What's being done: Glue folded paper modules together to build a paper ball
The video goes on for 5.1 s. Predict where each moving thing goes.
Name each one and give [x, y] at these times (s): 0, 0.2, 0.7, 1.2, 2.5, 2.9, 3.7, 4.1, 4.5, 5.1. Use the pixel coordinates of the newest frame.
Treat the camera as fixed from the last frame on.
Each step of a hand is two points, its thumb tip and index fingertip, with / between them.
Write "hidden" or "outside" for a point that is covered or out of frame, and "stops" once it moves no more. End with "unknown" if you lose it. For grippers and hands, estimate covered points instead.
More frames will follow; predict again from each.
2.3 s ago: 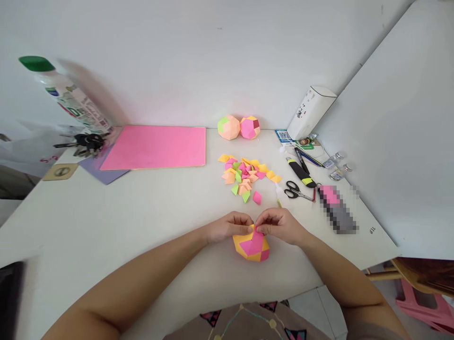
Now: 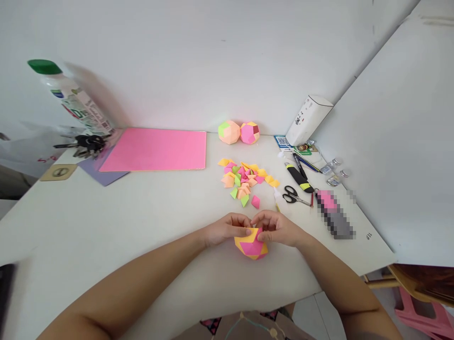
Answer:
unfinished pink and yellow paper ball: [251, 244] [250, 244] [250, 245] [254, 246] [259, 214] [259, 215] [251, 223] [250, 232] [250, 242] [252, 237]
left hand: [252, 232]/[249, 235] [252, 233]/[246, 237] [254, 233]/[246, 239] [255, 234]/[246, 242] [239, 202]/[255, 212] [242, 222]/[250, 217] [241, 216]/[249, 217] [246, 228]/[248, 229] [250, 231]/[247, 235] [250, 222]/[250, 229]
right hand: [257, 237]/[253, 226] [258, 234]/[256, 226] [256, 229]/[256, 227] [255, 229]/[257, 226] [275, 208]/[270, 206] [274, 207]/[273, 206] [264, 227]/[260, 222] [263, 231]/[252, 229] [256, 228]/[260, 231] [275, 202]/[275, 202]

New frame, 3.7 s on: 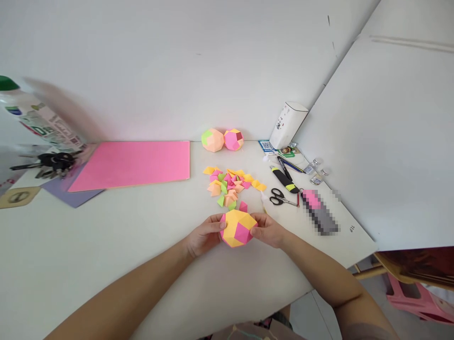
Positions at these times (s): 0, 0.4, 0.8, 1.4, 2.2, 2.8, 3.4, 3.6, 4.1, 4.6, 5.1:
unfinished pink and yellow paper ball: [238, 229] [237, 238] [238, 248] [239, 243] [239, 241] [242, 240] stops
small glue bottle with yellow label: [267, 206] [267, 206] [267, 206] [265, 205] [264, 202] [263, 201] [268, 216] [265, 218] stops
left hand: [227, 223]/[236, 223] [232, 234]/[235, 235] [238, 237]/[235, 241] [237, 228]/[238, 235] [236, 232]/[234, 235] [237, 235]/[237, 239] [235, 230]/[238, 232] [235, 230]/[238, 232] [235, 231]/[237, 233] stops
right hand: [251, 232]/[247, 227] [249, 236]/[240, 235] [243, 234]/[248, 236] [261, 205]/[261, 205] [265, 202]/[265, 195] [266, 210]/[265, 195] [266, 219]/[270, 207] [265, 222]/[268, 210] [263, 222]/[267, 206] [264, 223]/[268, 209] [262, 228]/[267, 211]

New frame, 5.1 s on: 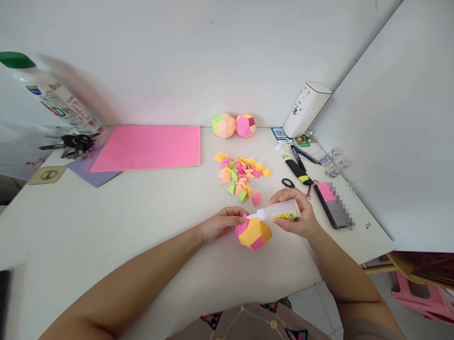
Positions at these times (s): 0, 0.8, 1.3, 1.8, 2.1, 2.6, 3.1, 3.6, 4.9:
unfinished pink and yellow paper ball: [253, 233] [253, 239] [254, 239] [254, 239] [254, 240] [254, 237] [254, 241] [255, 242] [251, 250]
small glue bottle with yellow label: [279, 212] [282, 215] [281, 213] [282, 214] [280, 214] [280, 195] [274, 199] stops
left hand: [246, 220]/[246, 223] [249, 225]/[250, 228] [249, 225]/[249, 228] [249, 226]/[250, 230] [248, 225]/[248, 229] [247, 226]/[247, 230] [246, 230]/[244, 233] [247, 230]/[247, 234] [247, 235]/[247, 239]
right hand: [275, 220]/[282, 203] [279, 230]/[280, 208] [279, 227]/[281, 206] [279, 227]/[280, 207] [279, 225]/[280, 205] [281, 203]/[289, 196] [273, 204]/[280, 207] [260, 213]/[259, 216] [258, 236]/[255, 230]

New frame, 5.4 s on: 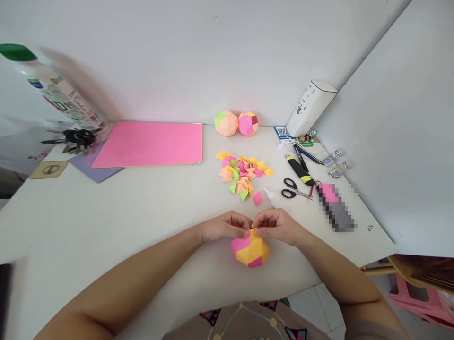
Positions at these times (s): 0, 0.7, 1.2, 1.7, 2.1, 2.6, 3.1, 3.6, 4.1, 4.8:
unfinished pink and yellow paper ball: [250, 249] [251, 247] [254, 220] [251, 228] [247, 233] [246, 233] [245, 232] [249, 228] [259, 213] [259, 210]
left hand: [249, 235]/[243, 239] [253, 221]/[249, 238] [244, 216]/[250, 212] [245, 221]/[241, 220] [245, 221]/[241, 224] [245, 231]/[242, 231] [245, 228]/[239, 232] [242, 202]/[246, 218] [243, 221]/[250, 216] [246, 209]/[251, 195]
right hand: [256, 234]/[254, 228] [255, 231]/[258, 226] [270, 211]/[274, 210] [261, 227]/[260, 214] [258, 232]/[258, 222] [256, 240]/[255, 226] [256, 237]/[254, 224] [263, 219]/[262, 214] [274, 197]/[272, 195] [265, 217]/[263, 206]

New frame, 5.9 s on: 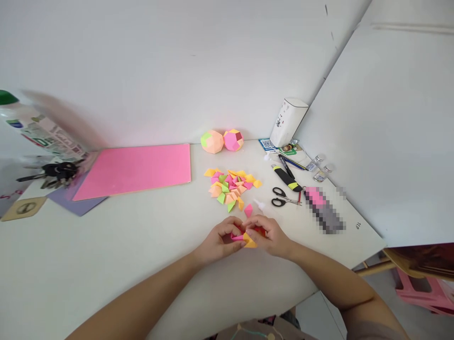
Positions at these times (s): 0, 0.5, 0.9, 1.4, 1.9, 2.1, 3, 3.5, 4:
unfinished pink and yellow paper ball: [246, 237] [247, 239] [247, 237] [239, 247] [240, 248] [239, 248] [244, 245] stops
small glue bottle with yellow label: [264, 210] [264, 210] [267, 210] [267, 204] [262, 216] [261, 218] [259, 222] stops
left hand: [245, 243]/[242, 244] [245, 246]/[244, 244] [243, 244]/[241, 244] [237, 246]/[232, 248] [237, 248]/[233, 250] [238, 247]/[233, 250] [240, 249]/[240, 249] stops
right hand: [249, 232]/[243, 227] [248, 234]/[246, 233] [263, 214]/[263, 202] [265, 212]/[268, 197] [273, 216]/[269, 206] [271, 220]/[267, 208] [270, 221]/[264, 209] [268, 226]/[264, 208] [268, 234]/[265, 209]

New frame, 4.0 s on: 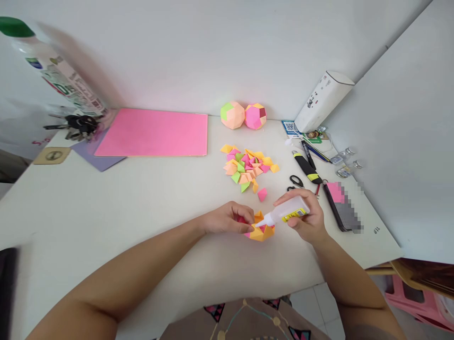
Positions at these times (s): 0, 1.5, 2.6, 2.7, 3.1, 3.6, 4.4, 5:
small glue bottle with yellow label: [286, 212] [287, 213] [288, 214] [289, 215] [285, 212] [290, 204] [283, 197] [278, 189]
right hand: [289, 223]/[288, 197] [289, 222]/[287, 203] [288, 224]/[287, 203] [289, 224]/[287, 203] [288, 220]/[288, 201] [297, 199]/[293, 192] [278, 199]/[286, 206] [262, 200]/[260, 197]

